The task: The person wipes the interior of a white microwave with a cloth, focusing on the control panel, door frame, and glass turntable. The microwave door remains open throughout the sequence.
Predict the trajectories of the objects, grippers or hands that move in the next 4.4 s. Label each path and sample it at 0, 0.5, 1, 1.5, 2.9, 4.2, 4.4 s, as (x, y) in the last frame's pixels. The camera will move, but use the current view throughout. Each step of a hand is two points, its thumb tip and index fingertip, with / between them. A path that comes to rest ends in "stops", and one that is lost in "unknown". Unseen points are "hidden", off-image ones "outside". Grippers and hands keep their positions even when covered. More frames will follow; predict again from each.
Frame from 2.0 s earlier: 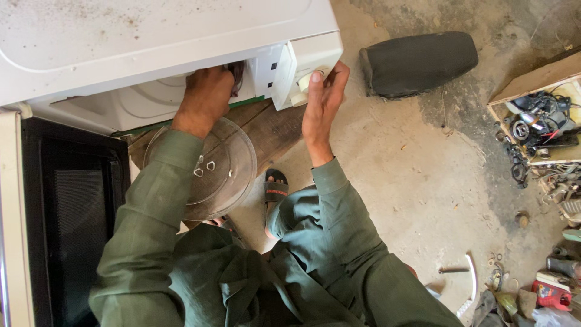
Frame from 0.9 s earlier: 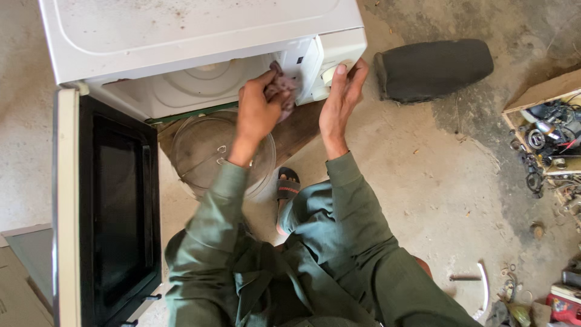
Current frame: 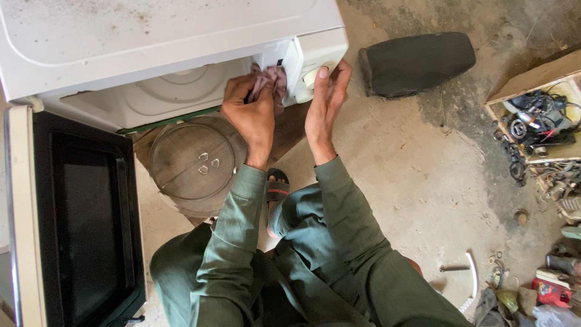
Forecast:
pink cleaning cloth: (270, 83) (272, 79) (290, 69) (276, 103) (290, 80) (282, 98) (292, 73)
left hand: (267, 81)/(260, 72) (275, 76)/(261, 78) (297, 87)/(282, 60) (278, 117)/(273, 91) (295, 88)/(285, 68) (287, 100)/(281, 86) (294, 81)/(286, 61)
right hand: (324, 72)/(329, 57) (324, 73)/(328, 58) (323, 73)/(323, 59) (329, 73)/(322, 62) (334, 70)/(321, 60) stops

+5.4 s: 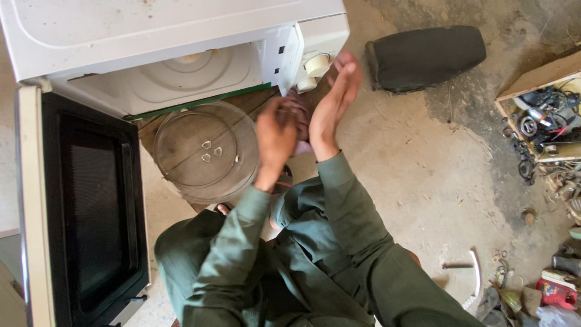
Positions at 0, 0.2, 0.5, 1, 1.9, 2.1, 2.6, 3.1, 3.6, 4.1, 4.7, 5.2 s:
pink cleaning cloth: (298, 118) (243, 111) (218, 126) (205, 83) (152, 92) (164, 102) (187, 91) (207, 82) (224, 74) (187, 83) (132, 96) (124, 87)
left hand: (292, 112)/(290, 100) (227, 95)/(230, 92) (179, 108)/(215, 105) (186, 117)/(187, 110) (163, 114)/(185, 113) (162, 111)/(185, 105) (163, 114)/(184, 115) (161, 113)/(182, 114) (161, 114)/(183, 115) (164, 116)/(185, 116) (178, 121)/(189, 113) (166, 113)/(186, 108)
right hand: (352, 72)/(343, 54) (288, 94)/(290, 78) (225, 131)/(212, 108) (220, 89)/(213, 62) (156, 86)/(143, 72) (170, 101)/(146, 85) (152, 70)/(153, 62) (198, 50)/(201, 46) (216, 97)/(217, 92) (157, 70)/(153, 56) (147, 108)/(116, 90) (141, 76)/(128, 78)

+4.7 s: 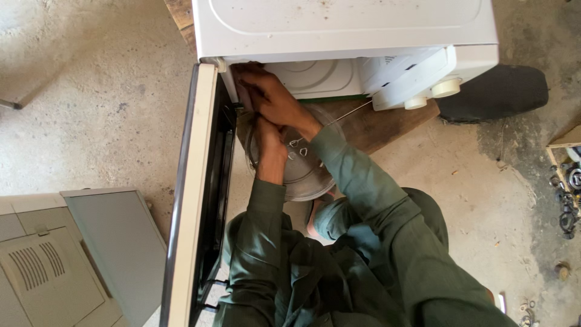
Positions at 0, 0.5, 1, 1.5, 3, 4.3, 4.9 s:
pink cleaning cloth: (245, 82) (254, 74) (363, 70) (270, 74) (272, 78) (375, 76) hidden
left hand: (263, 110)/(272, 104) (261, 102)/(276, 100) (254, 103)/(272, 106) (252, 103)/(269, 103) (250, 106)/(266, 104) (365, 70)/(373, 65) (340, 13)/(338, 17)
right hand: (254, 96)/(234, 73) (271, 65)/(263, 66) (373, 62)/(373, 47) (295, 57)/(283, 49) (301, 60)/(290, 54) (466, 81)/(460, 63) (466, 88)/(456, 70)

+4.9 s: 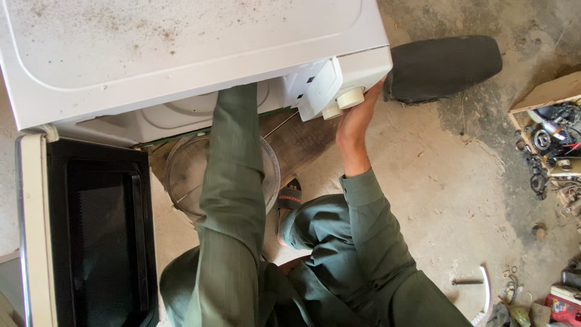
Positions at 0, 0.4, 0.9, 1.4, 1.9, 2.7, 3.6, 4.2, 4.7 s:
pink cleaning cloth: hidden hidden hidden (265, 86) (256, 89) hidden hidden hidden (219, 88)
left hand: (249, 20)/(250, 24) (238, 29)/(237, 31) (248, 40)/(244, 40) (265, 83)/(260, 80) (276, 104)/(271, 100) (249, 47)/(244, 39) (255, 58)/(247, 47) (247, 40)/(240, 29) (270, 88)/(264, 72)
right hand: (382, 85)/(375, 65) (377, 84)/(373, 63) (376, 82)/(369, 62) (375, 81)/(369, 62) (378, 80)/(366, 62) (370, 80)/(369, 61) (369, 80)/(368, 61) (366, 78)/(366, 60) (373, 77)/(367, 59)

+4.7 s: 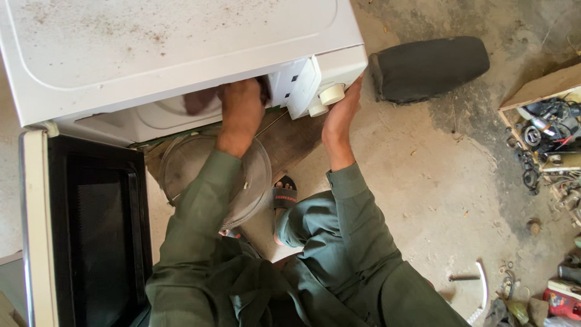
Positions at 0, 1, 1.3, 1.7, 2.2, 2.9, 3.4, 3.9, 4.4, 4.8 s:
pink cleaning cloth: (213, 96) (218, 95) (217, 95) (213, 93) (169, 105) (174, 100) (186, 101) (223, 140) (208, 104) (174, 113)
left hand: (263, 95)/(256, 80) (271, 109)/(268, 103) (260, 101)/(260, 94) (258, 103)/(255, 88) (227, 112)/(223, 103) (229, 108)/(223, 98) (237, 99)/(234, 92) (224, 151)/(201, 134) (210, 139)/(205, 143) (203, 138)/(192, 139)
right hand: (359, 81)/(354, 64) (357, 80)/(349, 64) (357, 81)/(349, 65) (355, 82)/(353, 67) (356, 80)/(346, 66) (354, 79)/(344, 65) (358, 79)/(349, 66) (235, 141)/(230, 119) (245, 119)/(223, 100) (187, 117)/(180, 112)

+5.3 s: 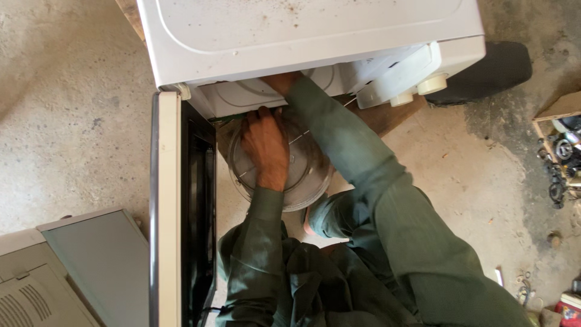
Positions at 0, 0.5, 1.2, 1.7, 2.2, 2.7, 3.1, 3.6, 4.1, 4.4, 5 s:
pink cleaning cloth: (246, 86) (234, 87) (232, 88) hidden hidden hidden hidden hidden hidden hidden hidden
left hand: (279, 110)/(267, 116) (275, 127)/(266, 112) (272, 125)/(268, 118) (274, 121)/(270, 112) (274, 119)/(268, 112) (281, 108)/(270, 114) (274, 110)/(266, 112) (276, 108)/(269, 114) (273, 114)/(266, 107) stops
right hand: (254, 66)/(245, 57) (252, 95)/(243, 80) (253, 99)/(240, 91) (237, 55)/(236, 44) (228, 72)/(228, 62) (281, 29)/(287, 22) (289, 78)/(295, 70) (291, 41)/(297, 35) (261, 83)/(262, 69) (232, 66)/(232, 54) (256, 78)/(252, 66)

